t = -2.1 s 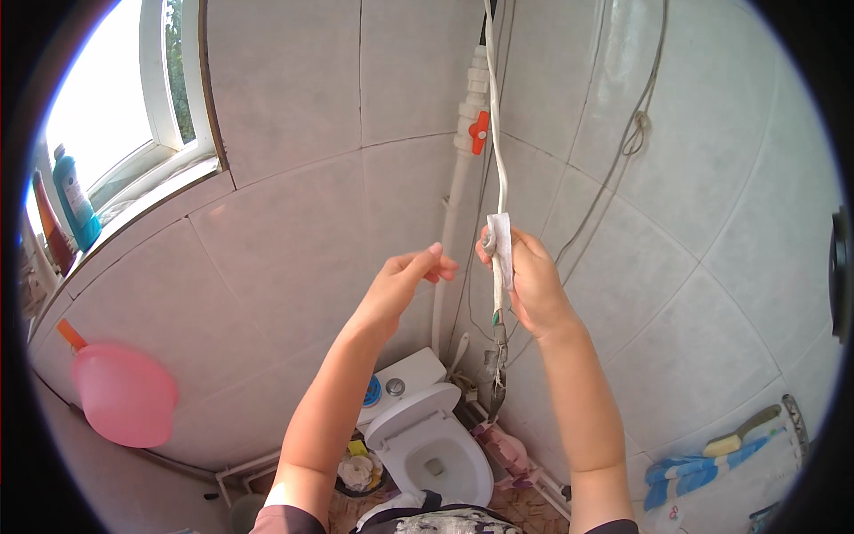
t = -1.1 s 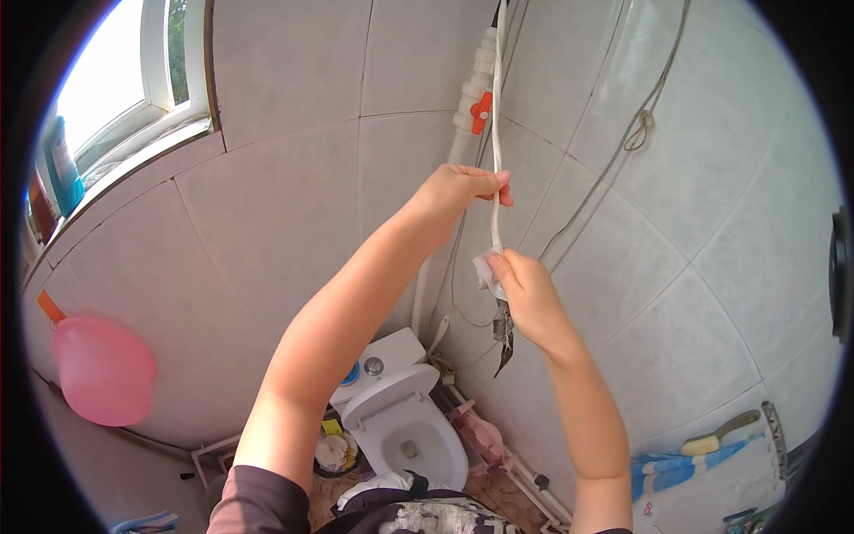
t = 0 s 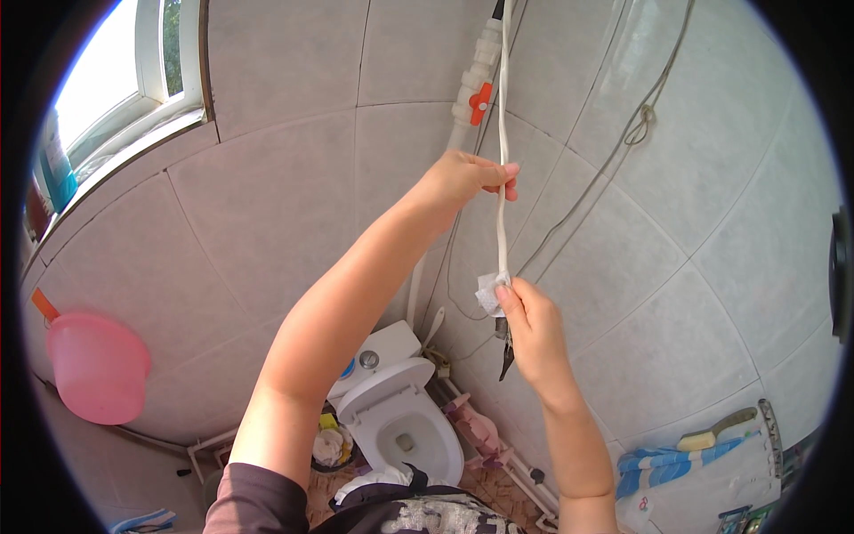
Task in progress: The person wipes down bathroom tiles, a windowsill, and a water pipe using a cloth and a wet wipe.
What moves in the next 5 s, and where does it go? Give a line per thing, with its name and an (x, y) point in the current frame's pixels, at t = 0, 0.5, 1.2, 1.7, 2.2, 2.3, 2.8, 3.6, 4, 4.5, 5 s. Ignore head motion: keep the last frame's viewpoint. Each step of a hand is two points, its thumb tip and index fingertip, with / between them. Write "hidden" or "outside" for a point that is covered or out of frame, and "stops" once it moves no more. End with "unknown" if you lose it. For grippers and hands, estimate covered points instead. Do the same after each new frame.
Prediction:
white wet wipe: (490, 294) (522, 283) (504, 285) (500, 278) (475, 278) (451, 291) (499, 312) (506, 295) (493, 279) (443, 216) (393, 107)
white cable with taped end: (503, 139) (504, 141) (497, 147) (483, 146) (475, 145) (473, 143) (448, 129) (459, 137) stops
left hand: (520, 165)/(510, 194) (508, 227)/(504, 233) (500, 226)/(494, 230) (483, 223)/(478, 225) (469, 222)/(463, 224) (467, 221)/(462, 225) (436, 204)/(434, 202) (346, 196)/(350, 181) (298, 129)/(311, 112) (303, 121)/(314, 95) (300, 126)/(312, 99)
right hand: (502, 284)/(505, 307) (529, 262)/(507, 269) (522, 281)/(516, 271) (514, 287)/(507, 277) (494, 288)/(484, 277) (472, 297)/(462, 286) (513, 307)/(504, 299) (517, 289)/(513, 273) (506, 283)/(500, 265) (457, 217)/(454, 200) (402, 111)/(401, 103)

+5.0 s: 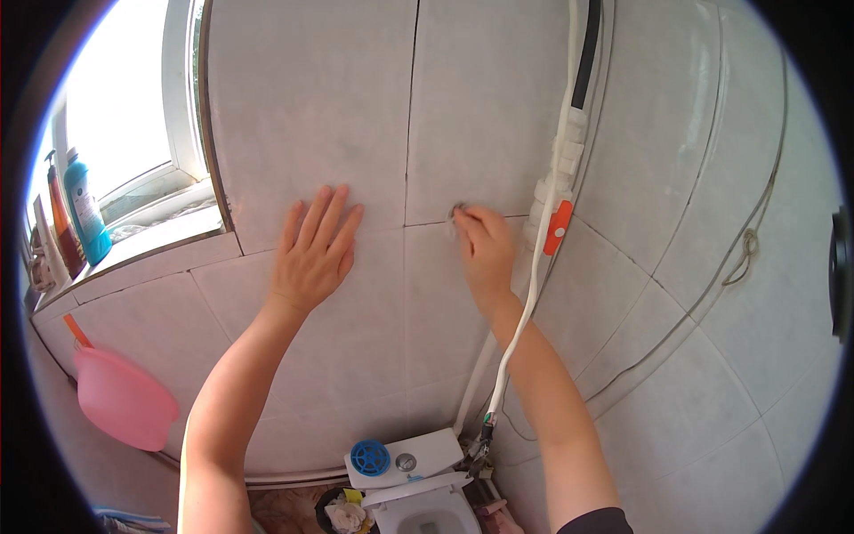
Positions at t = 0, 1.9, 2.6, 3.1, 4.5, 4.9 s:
white wet wipe: (455, 219) outside outside outside outside (510, 487)
white cable with taped end: (551, 194) (435, 120) (459, 95) (501, 105) (529, 103) (529, 103)
left hand: (344, 237)/(356, 207) (455, 254)/(457, 245) (486, 219)/(485, 215) (510, 242)/(505, 233) (445, 227)/(436, 227) (342, 210)/(343, 197)
right hand: (465, 225)/(464, 215) outside outside outside outside (521, 489)/(518, 480)

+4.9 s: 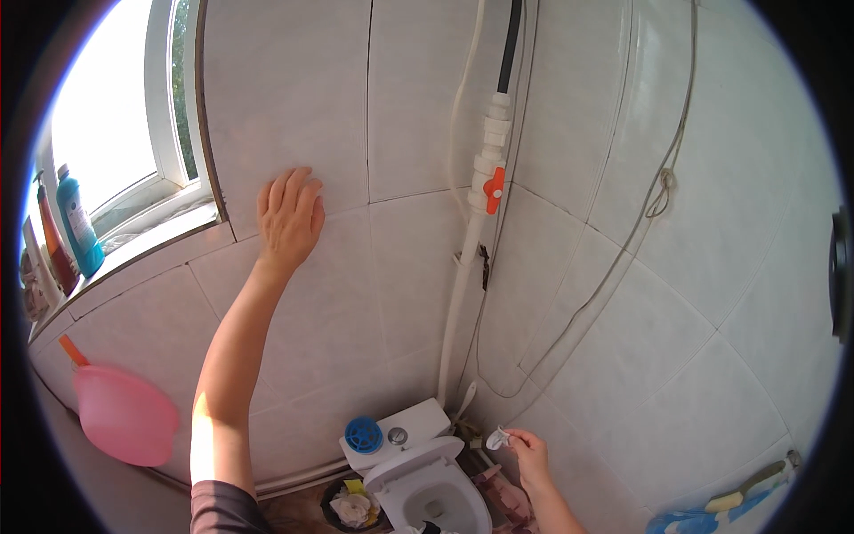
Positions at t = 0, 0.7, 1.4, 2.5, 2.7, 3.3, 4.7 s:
white wet wipe: (498, 438) (427, 87) (424, 142) (500, 95) (501, 100) outside outside
left hand: (315, 198)/(315, 186) (322, 200)/(321, 182) (323, 202)/(322, 186) (321, 205)/(323, 187) (321, 205)/(323, 186) (318, 210)/(321, 192) (322, 215)/(323, 194)
right hand: (508, 438)/(505, 430) (442, 87)/(441, 81) (432, 148)/(429, 140) (513, 91)/(505, 85) (514, 104)/(510, 96) outside outside

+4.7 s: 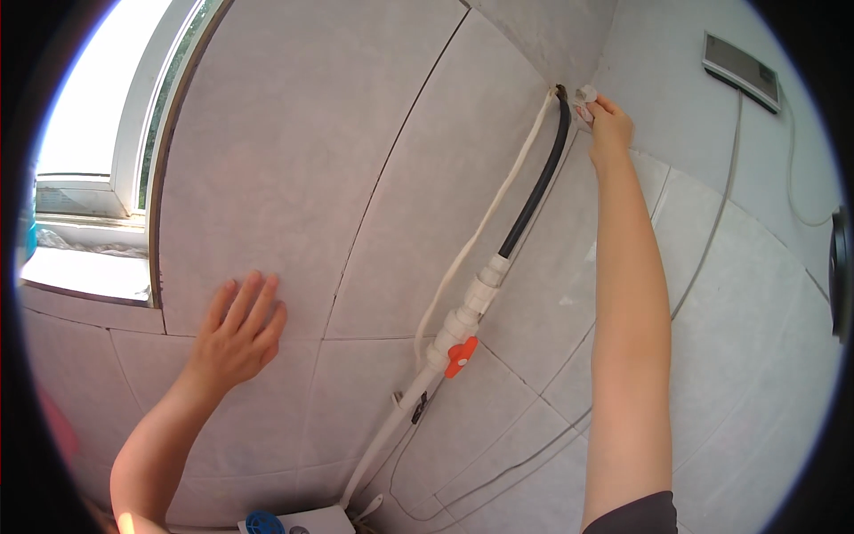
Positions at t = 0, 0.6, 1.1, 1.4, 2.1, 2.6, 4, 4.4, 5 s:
white wet wipe: (584, 103) (559, 99) (549, 113) (580, 112) (560, 102) (544, 107) (532, 111) (555, 85) (518, 126)
white cable with taped end: (474, 240) (474, 240) (474, 240) (474, 240) (474, 240) (465, 246) (455, 235) (455, 238) (445, 239)
right hand: (588, 98)/(584, 92) (564, 92)/(555, 85) (555, 110)/(543, 101) (584, 111)/(575, 97) (550, 109)/(558, 100) (534, 114)/(544, 113) (533, 115)/(540, 115) (548, 87)/(555, 91) (518, 132)/(524, 131)

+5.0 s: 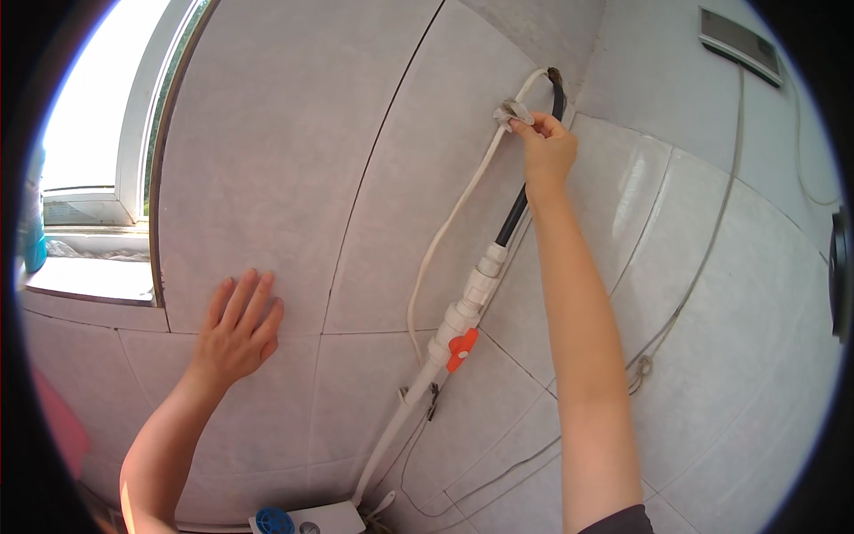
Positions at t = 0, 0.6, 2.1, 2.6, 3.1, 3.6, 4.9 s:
white wet wipe: (512, 113) (562, 181) (570, 111) (569, 100) (562, 114) (555, 91) (558, 149)
right hand: (512, 119)/(519, 118) (559, 180)/(560, 171) (561, 114)/(562, 114) (569, 103)/(568, 103) (565, 125)/(566, 122) (565, 90)/(560, 87) (550, 155)/(551, 150)

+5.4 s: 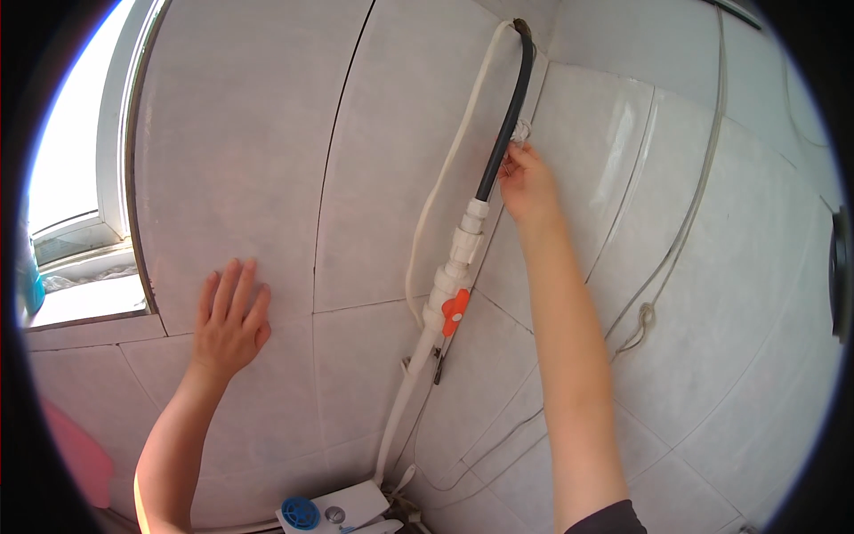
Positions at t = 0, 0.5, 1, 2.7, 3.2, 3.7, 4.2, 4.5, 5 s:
white wet wipe: (520, 132) (498, 183) (485, 192) hidden (481, 396) outside hidden hidden hidden
left hand: (254, 309)/(260, 288) (251, 310)/(256, 289) (248, 307)/(256, 284) (253, 305)/(260, 284) (251, 296)/(257, 274) (268, 425)/(267, 413) outside outside outside
right hand: (510, 143)/(513, 138) (492, 193)/(491, 185) (488, 204)/(485, 198) (477, 204)/(473, 196) (493, 401)/(482, 397) outside outside outside outside

